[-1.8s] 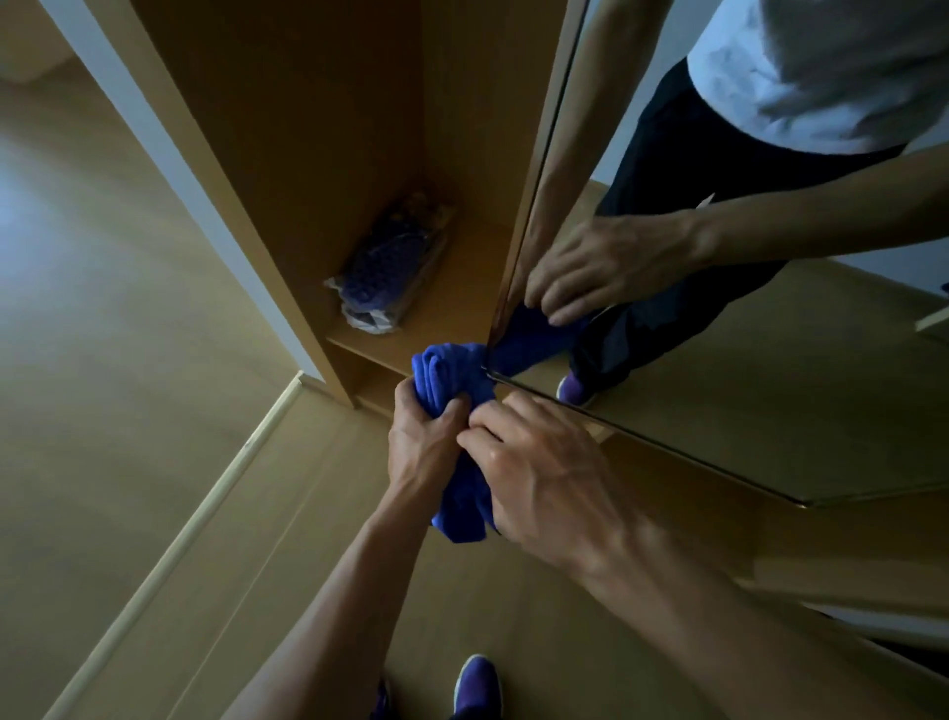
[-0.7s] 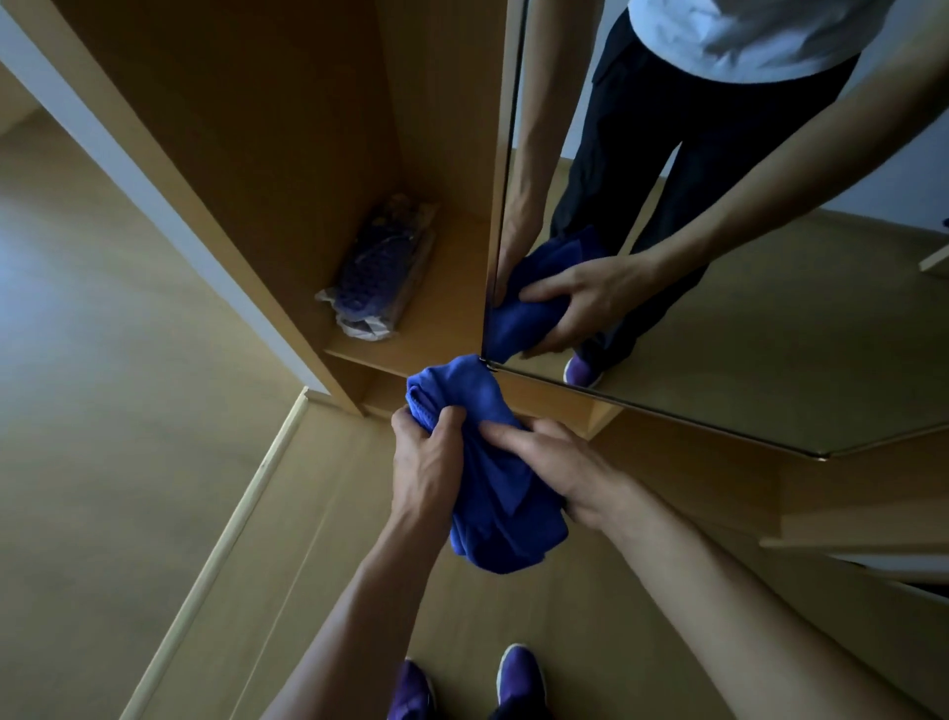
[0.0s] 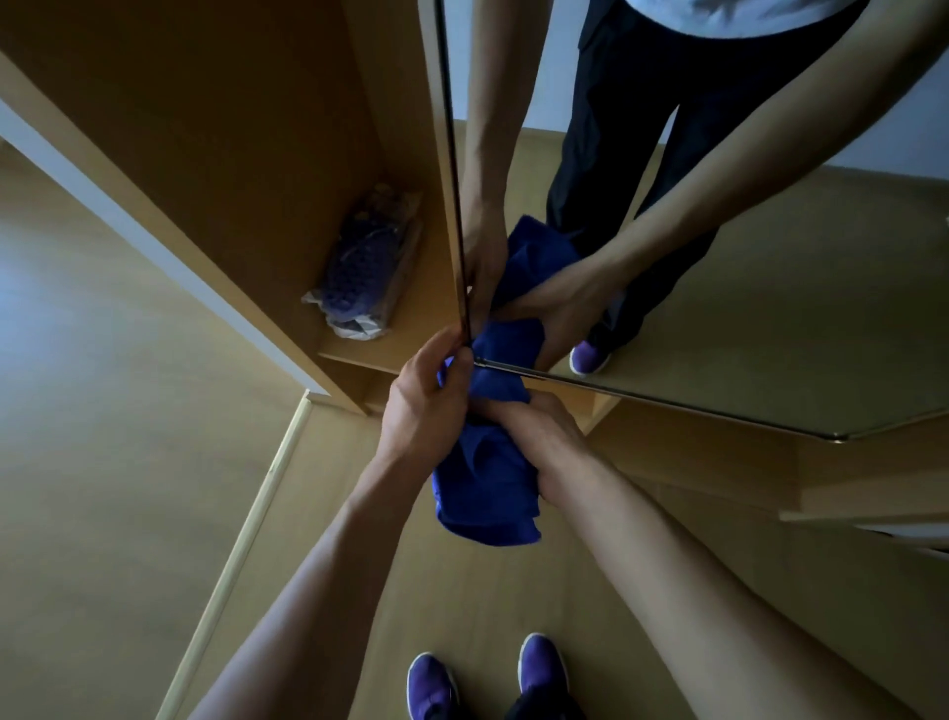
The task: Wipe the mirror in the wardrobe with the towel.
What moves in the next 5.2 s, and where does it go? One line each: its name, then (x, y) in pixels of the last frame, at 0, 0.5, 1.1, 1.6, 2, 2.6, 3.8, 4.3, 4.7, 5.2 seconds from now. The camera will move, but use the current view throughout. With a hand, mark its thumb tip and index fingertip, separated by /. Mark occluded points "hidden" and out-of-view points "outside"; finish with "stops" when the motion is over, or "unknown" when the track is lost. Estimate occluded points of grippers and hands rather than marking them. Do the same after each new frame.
blue towel: (486, 457) (573, 469) (588, 478) (565, 475) (629, 493) (715, 516) (774, 532) (800, 541) (821, 542) (878, 559)
tall framed mirror: (690, 193) (720, 203) (737, 206) (749, 205) (725, 214) (755, 218) (772, 235) (790, 221) (801, 207) (905, 180)
left hand: (461, 353)/(476, 355) (464, 352)/(470, 350) (473, 364)/(485, 330) (486, 382)/(464, 339) (474, 386)/(451, 336) (502, 386)/(441, 339) (712, 426)/(668, 402) (738, 435)/(709, 412) (799, 461)/(805, 447) (932, 514)/(842, 454)
right hand: (457, 402)/(466, 402) (565, 412)/(559, 412) (572, 417)/(571, 421) (556, 409)/(560, 420) (624, 426)/(623, 440) (705, 448)/(709, 463) (775, 465)/(769, 481) (800, 477)/(799, 490) (831, 476)/(832, 484) (924, 504)/(904, 480)

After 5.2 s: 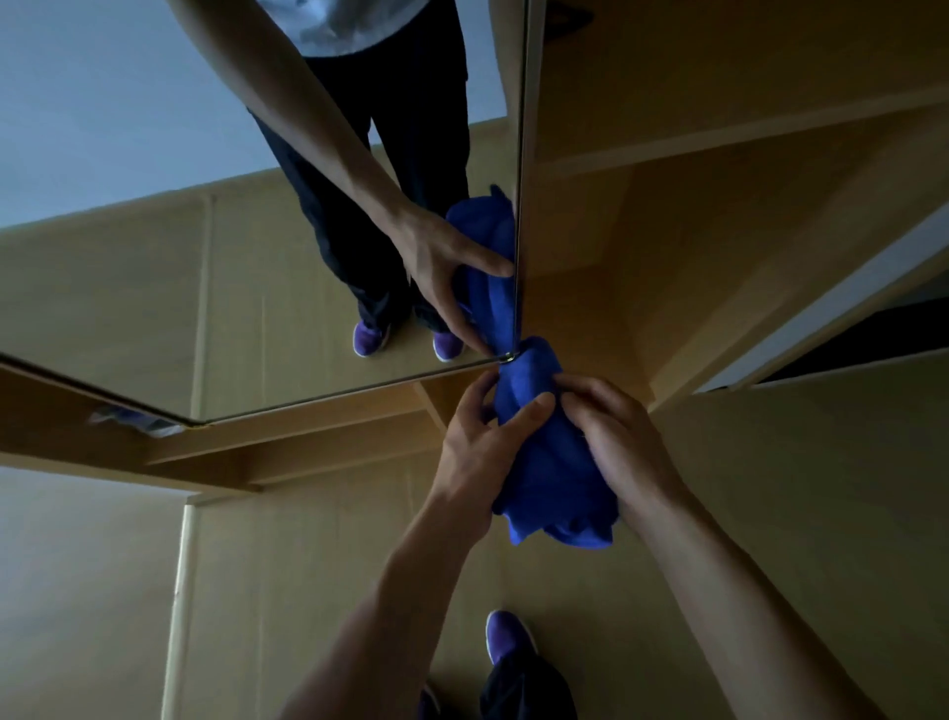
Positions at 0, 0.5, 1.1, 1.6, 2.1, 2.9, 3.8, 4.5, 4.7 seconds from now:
blue towel: (549, 445) (550, 421) (551, 402) (551, 380) (557, 337) (551, 376) (602, 265) (607, 252) (639, 152)
tall framed mirror: (282, 186) (310, 204) (299, 202) (287, 168) (275, 157) (209, 68) outside hidden hidden
left hand: (552, 397)/(517, 370) (503, 375)/(534, 397) (458, 379)/(475, 368) (454, 368)/(478, 358) (451, 374)/(478, 355) (463, 377)/(489, 363) (468, 362)/(485, 357) (463, 268)/(497, 261) outside/(529, 3)
right hand: (561, 389)/(549, 374) (554, 374)/(501, 394) (544, 365)/(550, 362) (546, 339)/(544, 341) (556, 292)/(549, 296) (541, 325)/(543, 333) (588, 192)/(571, 205) (578, 169)/(568, 200) (609, 24)/(591, 70)

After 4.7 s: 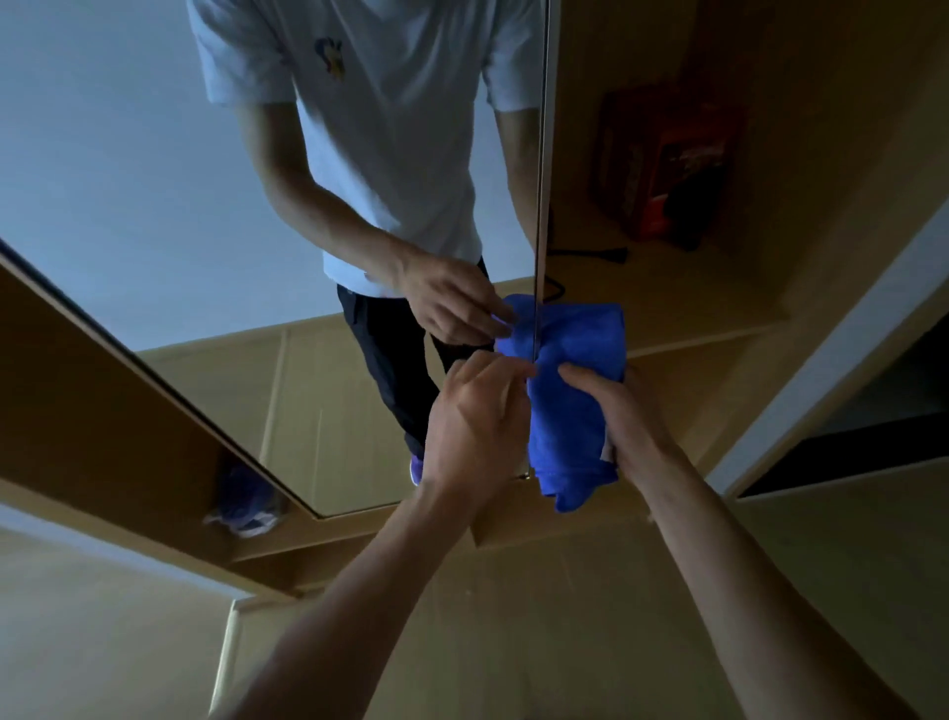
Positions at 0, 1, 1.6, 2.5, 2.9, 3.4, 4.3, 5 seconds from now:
blue towel: (572, 401) (568, 395) (577, 350) (610, 181) (606, 128) (618, 94) outside outside
tall framed mirror: (319, 223) (227, 54) outside outside outside outside outside outside
left hand: (514, 378)/(532, 372) (544, 182)/(539, 183) outside outside outside outside unknown
right hand: (557, 368)/(555, 368) (557, 345)/(553, 362) (561, 296)/(558, 306) (480, 213)/(469, 214) outside outside/(602, 5) outside outside

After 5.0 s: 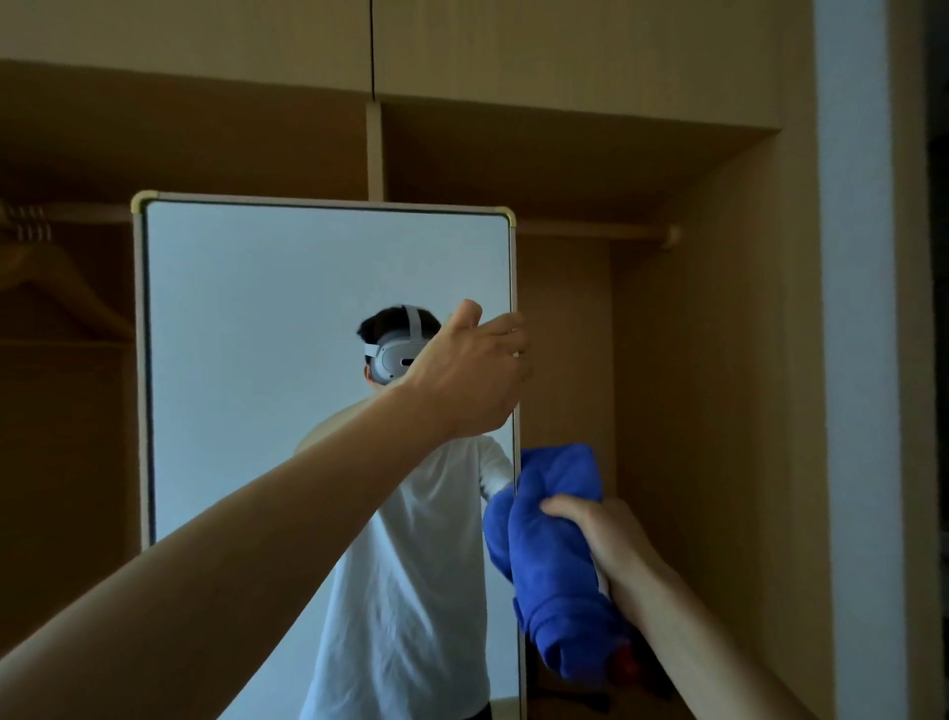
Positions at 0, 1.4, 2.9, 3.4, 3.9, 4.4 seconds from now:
blue towel: (559, 557) (551, 416) (546, 278) (543, 226) (451, 223) (444, 212)
tall framed mirror: (332, 512) (336, 473) (339, 425) (346, 427) (336, 414) (345, 419)
left hand: (515, 372)/(519, 367) (513, 258)/(528, 249) (438, 217)/(455, 192) (378, 202)/(389, 180) (264, 188)/(266, 223) (223, 194)/(246, 197)
right hand: (539, 503)/(542, 515) (538, 375)/(538, 389) (527, 231)/(537, 240) (505, 196)/(533, 189) (405, 191)/(433, 187) (392, 184)/(428, 180)

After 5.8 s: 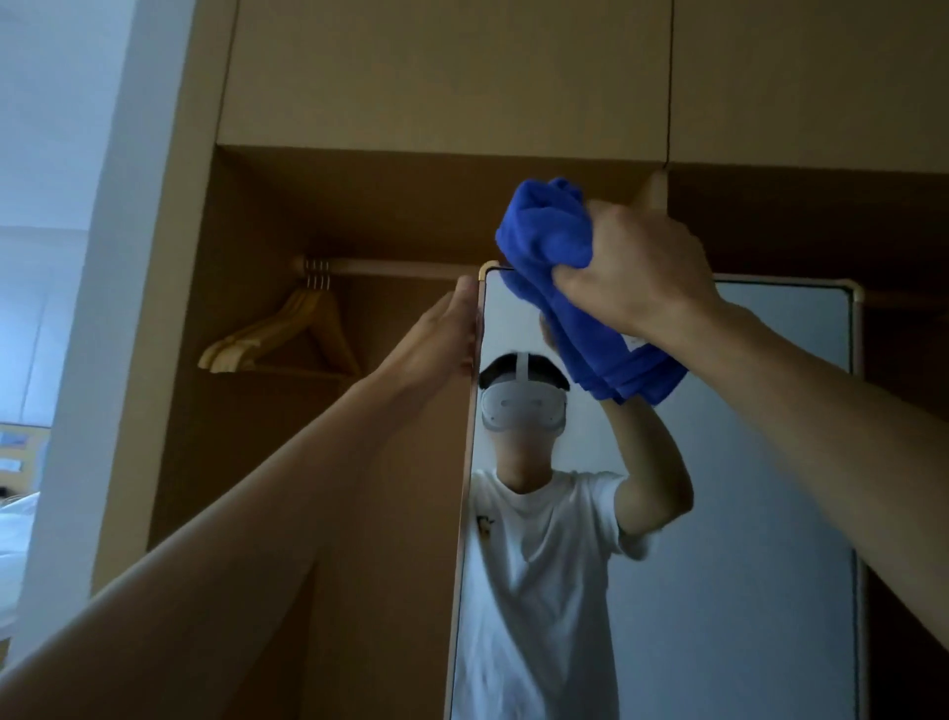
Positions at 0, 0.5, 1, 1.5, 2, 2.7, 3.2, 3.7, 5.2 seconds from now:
blue towel: (578, 285) (553, 329) (522, 564) (588, 555) (727, 670) (848, 679) (898, 712) outside outside
tall framed mirror: (660, 527) (658, 561) (660, 569) (659, 594) (666, 600) (690, 615) (703, 608) (717, 637) (711, 693)
left hand: (469, 275)/(506, 311) (446, 357)/(496, 381) (424, 352)/(486, 398) (485, 438)/(466, 385) (534, 586)/(466, 494) (589, 576)/(476, 495) (585, 550)/(473, 482) (613, 614)/(514, 523) outside
right hand: (555, 258)/(580, 245) (520, 318)/(537, 289) (523, 620)/(503, 577) (565, 521)/(565, 501) (694, 604)/(696, 599) (809, 627)/(823, 598) (858, 639)/(846, 608) (897, 708)/(856, 603) outside

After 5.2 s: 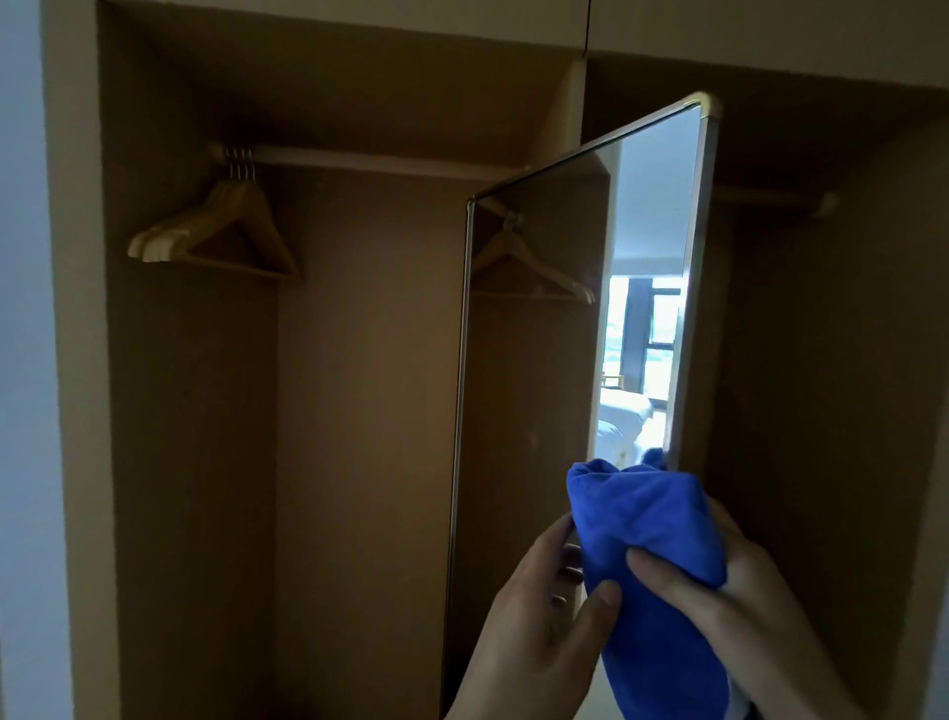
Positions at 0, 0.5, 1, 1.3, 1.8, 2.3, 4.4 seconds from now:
blue towel: (652, 586) (664, 519) (678, 440) (619, 423) (616, 278) (591, 295) (606, 330)
tall framed mirror: (566, 460) (583, 435) (605, 402) (594, 405) (575, 389) (570, 382) (581, 398)

